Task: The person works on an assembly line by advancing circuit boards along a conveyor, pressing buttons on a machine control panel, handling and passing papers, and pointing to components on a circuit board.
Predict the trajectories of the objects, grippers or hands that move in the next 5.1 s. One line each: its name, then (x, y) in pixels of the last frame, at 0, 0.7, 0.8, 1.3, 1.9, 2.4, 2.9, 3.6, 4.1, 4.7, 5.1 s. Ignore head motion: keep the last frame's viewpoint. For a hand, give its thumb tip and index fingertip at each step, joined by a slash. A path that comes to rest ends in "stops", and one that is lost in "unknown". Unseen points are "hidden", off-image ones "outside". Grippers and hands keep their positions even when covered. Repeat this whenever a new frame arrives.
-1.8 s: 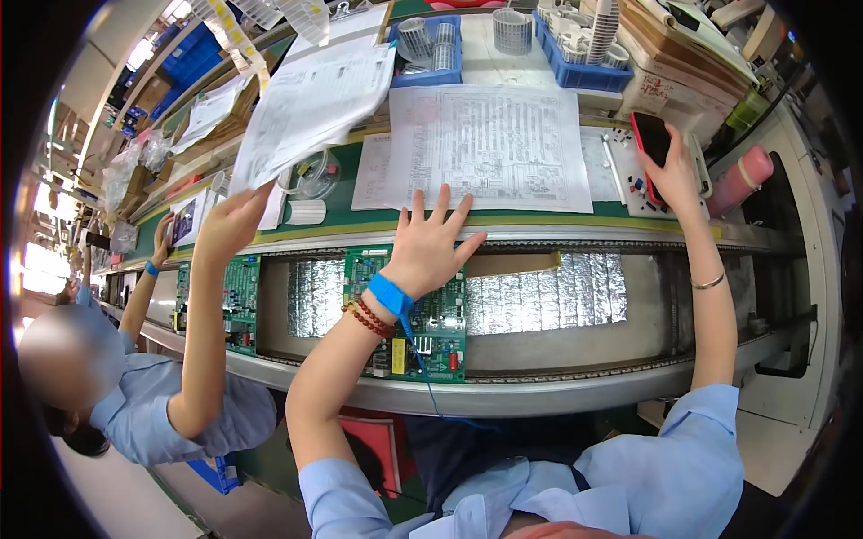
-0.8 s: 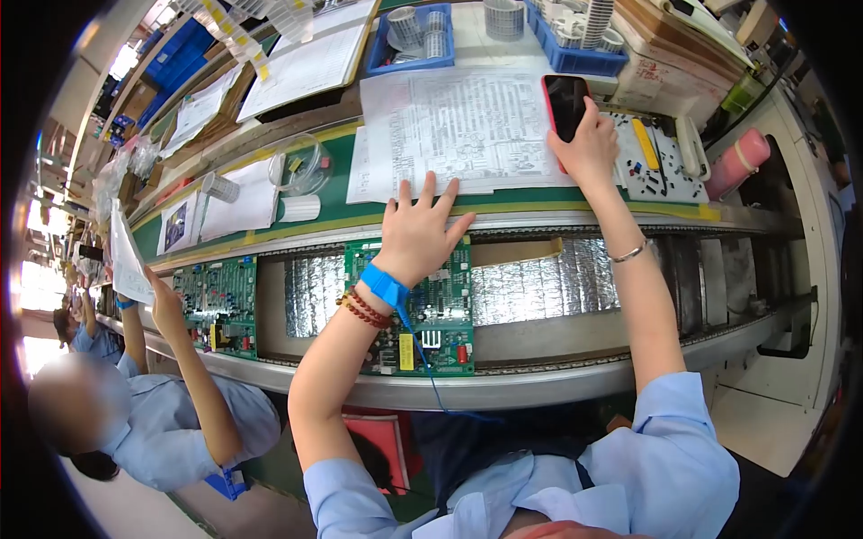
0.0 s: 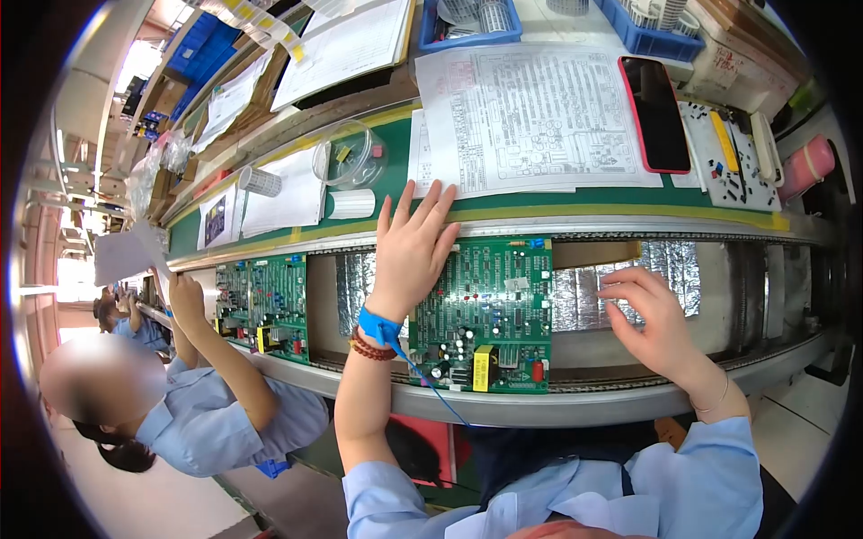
green circuit board: (480, 315) (480, 315) (480, 315) (480, 315) (484, 312) (538, 313) (561, 312) (574, 311) stops
small sheet of white labels: (352, 203) (352, 203) (352, 203) (352, 203) (352, 203) (352, 203) (352, 203) (352, 203) (460, 234) (616, 287) (618, 297)
left hand: (451, 226)/(452, 190) (453, 228)/(454, 191) (453, 228)/(453, 191) (358, 259)/(357, 229) (390, 312)/(394, 293) (449, 317)/(453, 298) (482, 319)/(487, 300) (410, 257)/(396, 239) (437, 236)/(434, 229) (604, 312)/(612, 275) (601, 318)/(609, 283)
right hand: (614, 307)/(609, 294) (614, 313)/(609, 302) (613, 314)/(608, 303) (613, 314)/(607, 306) (610, 316)/(604, 308) (640, 294)/(632, 289) (653, 296)/(641, 294) (672, 282)/(658, 279) (670, 274)/(661, 250) (630, 314)/(633, 275) (626, 314)/(632, 303)

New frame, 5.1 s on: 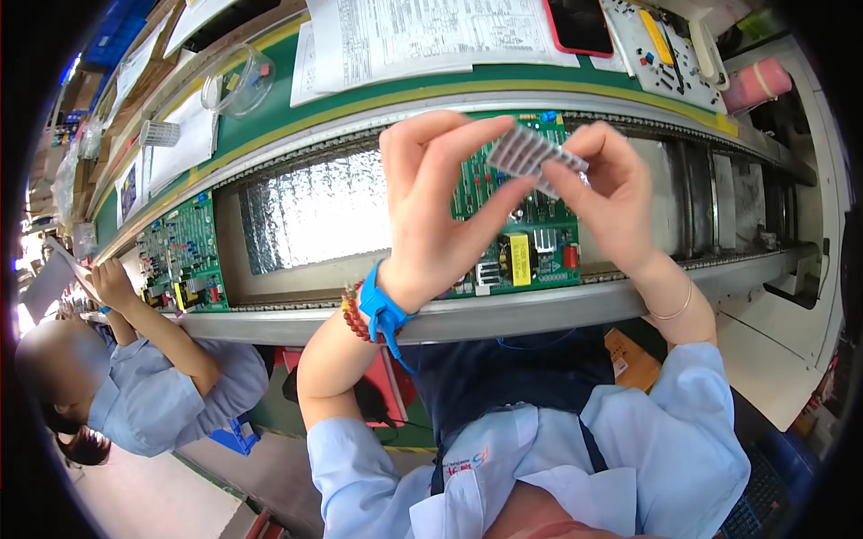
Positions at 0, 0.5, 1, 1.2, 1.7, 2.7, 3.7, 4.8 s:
small sheet of white labels: (531, 158) (475, 160) (493, 176) (428, 132) (416, 126) (376, 131) hidden (371, 132)
left hand: (513, 184)/(510, 129) (494, 166)/(482, 117) (501, 166)/(503, 154) (423, 123)/(423, 110) (410, 115)/(412, 105) (348, 114)/(367, 111) unknown
right hand: (545, 179)/(550, 165) (521, 177)/(521, 150) (527, 185)/(530, 160) (540, 247)/(540, 203) (542, 288)/(532, 258) (588, 184)/(608, 197) (582, 194)/(586, 190) (579, 204)/(582, 198)

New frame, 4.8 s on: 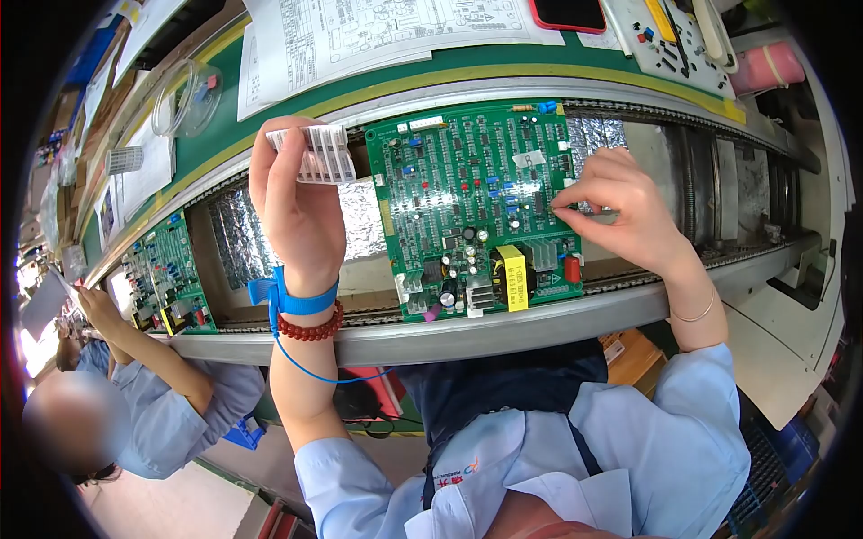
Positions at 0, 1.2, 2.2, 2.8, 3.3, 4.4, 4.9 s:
right hand: (567, 214)/(571, 208) (598, 211)/(596, 196) (596, 221)/(598, 212) (595, 223)/(598, 212) (577, 238)/(543, 228) (587, 223)/(562, 220) (605, 151)/(591, 136)

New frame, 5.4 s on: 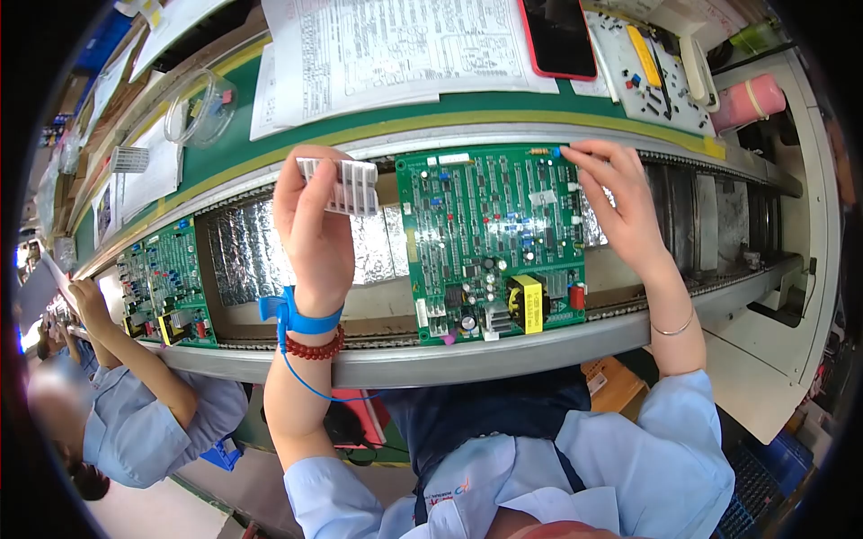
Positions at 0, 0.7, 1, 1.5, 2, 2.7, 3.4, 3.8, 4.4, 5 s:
small sheet of white labels: (343, 186) (345, 189) (344, 191) (341, 192) (339, 192) (344, 189) (350, 217) (359, 280) (349, 237) (383, 238)
left hand: (315, 166)/(335, 168) (324, 173)/(338, 173) (325, 170)/(337, 172) (324, 172)/(335, 174) (322, 172)/(332, 174) (327, 169)/(339, 172) (330, 170)/(359, 201) (374, 235)/(388, 254) (347, 192)/(380, 202) (381, 193)/(415, 184)
right hand: (586, 179)/(571, 154) (587, 179)/(571, 153) (582, 193)/(566, 164) (566, 208)/(551, 174) (567, 203)/(552, 175) (572, 201)/(555, 177) (594, 186)/(573, 169) unknown

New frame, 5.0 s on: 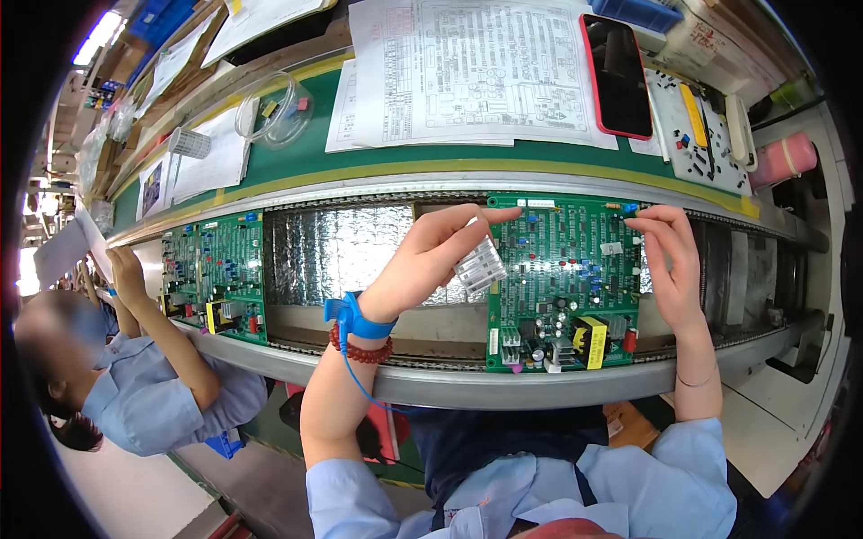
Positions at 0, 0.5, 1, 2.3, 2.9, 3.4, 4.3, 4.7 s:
small sheet of white labels: (479, 263) (484, 270) (483, 273) (437, 225) (432, 227) (431, 231) (428, 229) (424, 226)
left hand: (487, 224)/(510, 220) (498, 229)/(521, 239) (497, 236)/(522, 242) (408, 184)/(443, 203) (408, 179)/(431, 207) (414, 186)/(431, 216) (407, 180)/(424, 211) (397, 186)/(429, 203)

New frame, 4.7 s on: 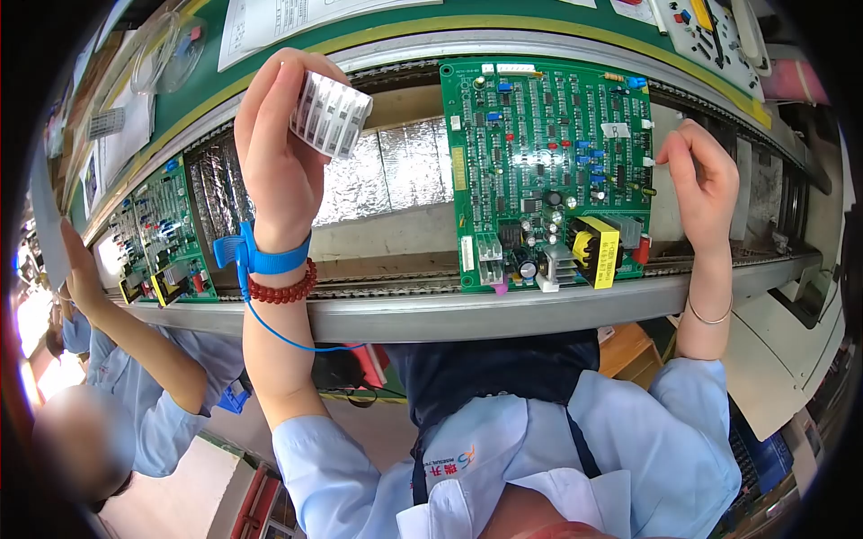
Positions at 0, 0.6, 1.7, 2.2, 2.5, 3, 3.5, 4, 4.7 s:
small sheet of white labels: (330, 115) (329, 112) (320, 120) (320, 122) (320, 123) (313, 124) (312, 125) (311, 127) (320, 126)
left hand: (282, 71)/(333, 82) (278, 70)/(316, 93) (276, 68)/(321, 90) unknown

